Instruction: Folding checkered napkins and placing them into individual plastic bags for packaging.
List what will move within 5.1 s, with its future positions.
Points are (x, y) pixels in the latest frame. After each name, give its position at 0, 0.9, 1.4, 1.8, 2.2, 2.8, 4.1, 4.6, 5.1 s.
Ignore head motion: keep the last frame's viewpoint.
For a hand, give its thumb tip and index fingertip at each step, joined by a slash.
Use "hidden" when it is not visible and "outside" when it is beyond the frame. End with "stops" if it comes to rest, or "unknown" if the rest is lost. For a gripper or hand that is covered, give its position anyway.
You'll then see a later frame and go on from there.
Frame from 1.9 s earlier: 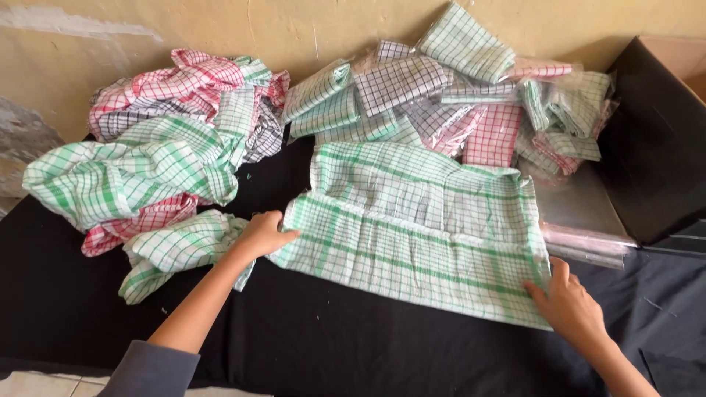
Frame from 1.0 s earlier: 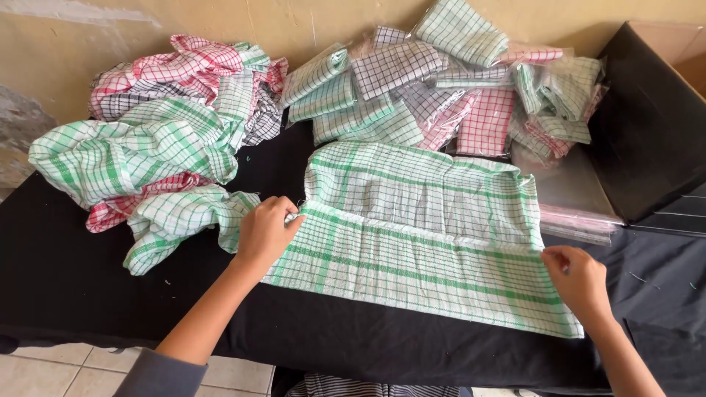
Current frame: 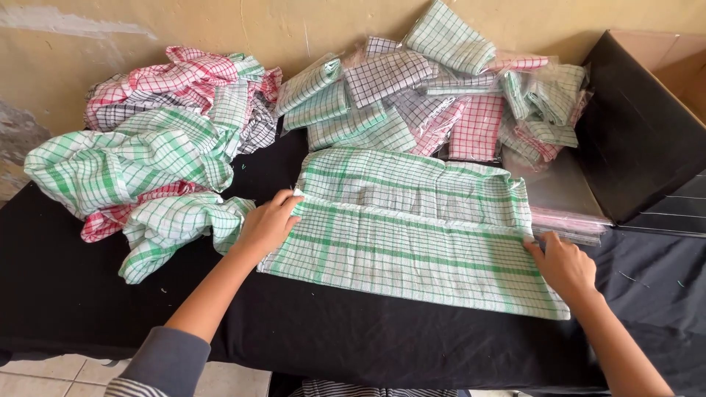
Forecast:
green and white checkered napkin: (413, 232) (412, 231) (411, 237) (411, 240) (406, 240) (409, 249) stops
left hand: (298, 219)/(300, 198) (333, 239)/(320, 208) (331, 161)/(336, 153) (329, 167)/(329, 164) (334, 174)/(335, 153) (332, 168)/(328, 161) (284, 264)/(284, 263) (356, 226)/(359, 222) (339, 225)/(329, 204)
right hand: (525, 244)/(542, 237) (498, 253)/(503, 232) (489, 192)/(497, 172) (495, 183)/(497, 172) (513, 195)/(505, 194) (538, 208)/(516, 196) (554, 306)/(519, 287) (469, 256)/(451, 234) (485, 243)/(490, 220)

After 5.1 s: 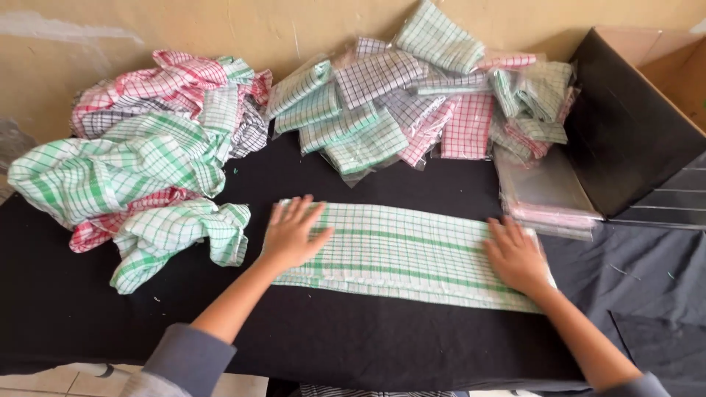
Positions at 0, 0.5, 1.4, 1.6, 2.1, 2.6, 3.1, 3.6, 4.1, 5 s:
green and white checkered napkin: (408, 254) (399, 255) (455, 255) (458, 256) (456, 258) (459, 261) (459, 258) (470, 260) (489, 258) (490, 267)
left hand: (335, 228)/(325, 205) (296, 222)/(260, 213) (436, 238)/(432, 212) (414, 247)/(415, 220) (405, 282)/(399, 237) (409, 303)/(394, 231) (410, 291)/(383, 225) (401, 243)/(391, 212) (456, 238)/(457, 214) (469, 289)/(462, 252)
right hand: (482, 241)/(486, 217) (490, 240)/(501, 217) (459, 207)/(424, 222) (438, 230)/(442, 218) (446, 259)/(444, 234) (394, 244)/(395, 219) (422, 234)/(440, 210) (434, 223)/(444, 212) (486, 229)/(453, 224) (493, 236)/(487, 217)

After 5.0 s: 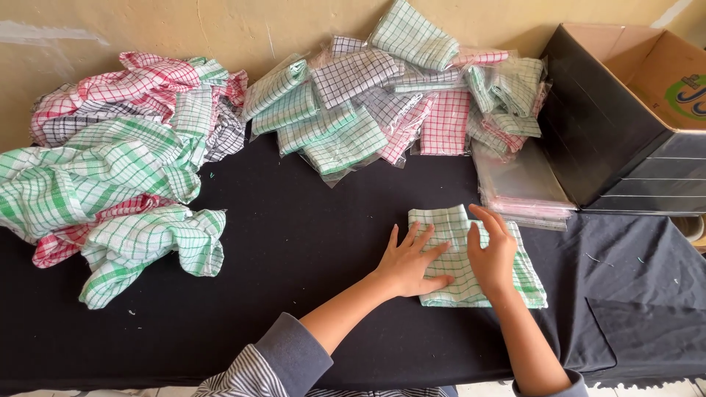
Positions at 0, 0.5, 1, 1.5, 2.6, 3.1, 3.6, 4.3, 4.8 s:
green and white checkered napkin: (474, 258) (476, 257) (479, 259) (458, 257) (430, 255) (423, 262) (432, 264) (407, 254) (407, 257)
clear plastic bag: hidden hidden hidden hidden hidden hidden hidden (524, 190) (437, 165)
left hand: (455, 281)/(447, 245) (456, 301)/(429, 236) (443, 260)/(434, 233) (421, 268)/(409, 226) (429, 263)/(418, 233) (435, 292)/(406, 235) (416, 260)/(405, 223) (378, 234)/(376, 205) (392, 215)/(394, 220)
right hand: (476, 227)/(470, 209) (432, 235)/(438, 216) (435, 236)/(439, 216) (456, 224)/(452, 209) (455, 214)/(420, 227) (412, 252)/(406, 227) (447, 230)/(438, 217) (492, 204)/(496, 195) (458, 180)/(443, 182)

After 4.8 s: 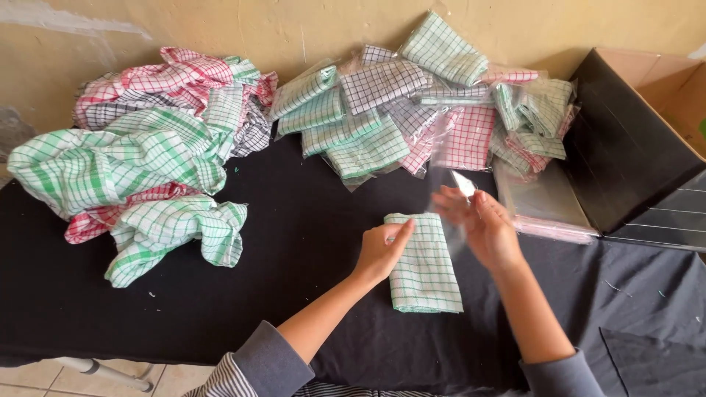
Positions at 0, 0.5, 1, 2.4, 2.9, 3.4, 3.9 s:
green and white checkered napkin: (424, 264) (424, 264) (424, 264) (463, 267) (439, 262) (432, 257) (428, 261)
clear plastic bag: (461, 176) (401, 203) (396, 201) (386, 203) (373, 203) (379, 202) (395, 198)
left hand: (410, 223)/(412, 228) (401, 215)/(387, 208) (397, 211)/(380, 200) (385, 200)/(374, 184) (393, 206)/(387, 197) (400, 209)/(395, 199) (404, 213)/(404, 195)
right hand: (481, 194)/(466, 194) (468, 199)/(437, 197) (450, 211)/(443, 207) (469, 237)/(465, 218) (439, 232)/(433, 229) (431, 228)/(428, 227) (432, 221)/(425, 222)

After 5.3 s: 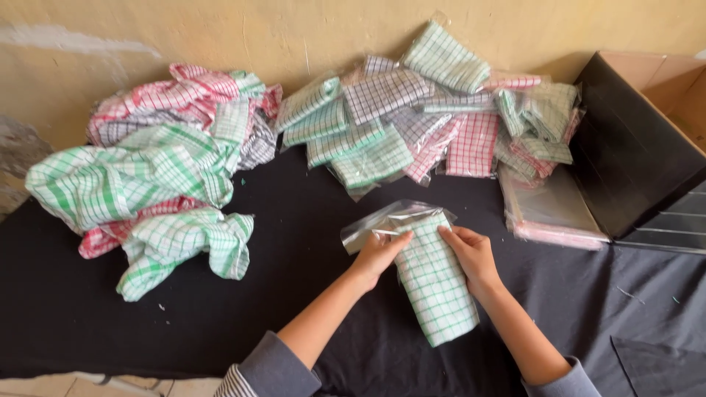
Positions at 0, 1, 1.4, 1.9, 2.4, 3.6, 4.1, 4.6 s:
green and white checkered napkin: (434, 277) (423, 271) (425, 270) (420, 276) (425, 270) (406, 241) (404, 229) (392, 213)
clear plastic bag: (397, 228) (387, 229) (391, 230) (387, 232) (390, 230) (368, 200) (367, 200) (358, 197)
left hand: (420, 236)/(404, 222) (409, 236)/(412, 230) (407, 238)/(408, 230) (402, 240)/(402, 230) (408, 239)/(407, 230) (381, 203)/(376, 201) (382, 204)/(380, 209) (362, 198)/(371, 191)
right hand: (436, 227)/(436, 235) (430, 234)/(443, 241) (433, 233)/(442, 245) (428, 236)/(435, 244) (431, 237)/(437, 244) (418, 247)/(418, 238) (442, 224)/(436, 231) (431, 228)/(402, 231)

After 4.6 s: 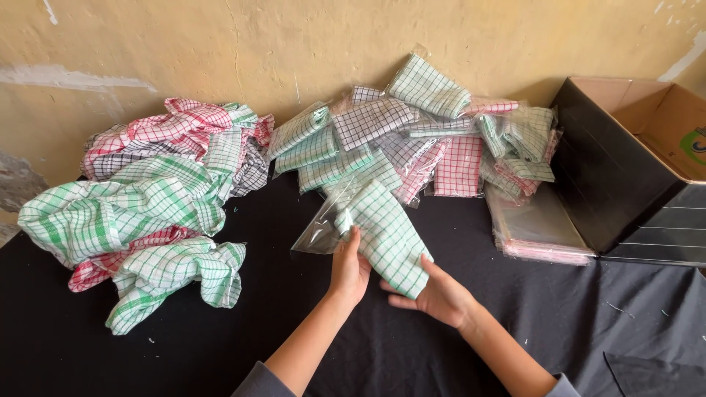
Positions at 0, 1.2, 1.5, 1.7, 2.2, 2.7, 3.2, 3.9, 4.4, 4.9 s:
green and white checkered napkin: (385, 238) (399, 257) (373, 257) (376, 257) (390, 236) (401, 241) (429, 252) (369, 94) stops
clear plastic bag: (351, 224) (391, 262) (373, 261) (373, 262) (390, 237) (401, 244) (427, 255) (369, 94) stops
crumpled green and white checkered napkin: (174, 276) (174, 276) (174, 276) (174, 276) (174, 276) (174, 276) (174, 276) (174, 276) (174, 276) (254, 241)
left hand: (355, 225)/(364, 218) (439, 314)/(441, 306) (431, 317)/(429, 281) (382, 247)/(381, 236) (375, 239)/(362, 232) (378, 230)/(367, 230) (357, 255)/(346, 238) (357, 256)/(346, 238) (269, 261)/(235, 223) (310, 235)/(318, 221)
right hand: (425, 253)/(396, 256) (437, 259)/(445, 256) (424, 267)/(421, 262) (433, 248)/(427, 248) (439, 248)/(448, 224) (434, 247)/(430, 245) (461, 241)/(463, 230) (414, 199)/(415, 188) (390, 293)/(388, 268) (396, 287)/(391, 270)

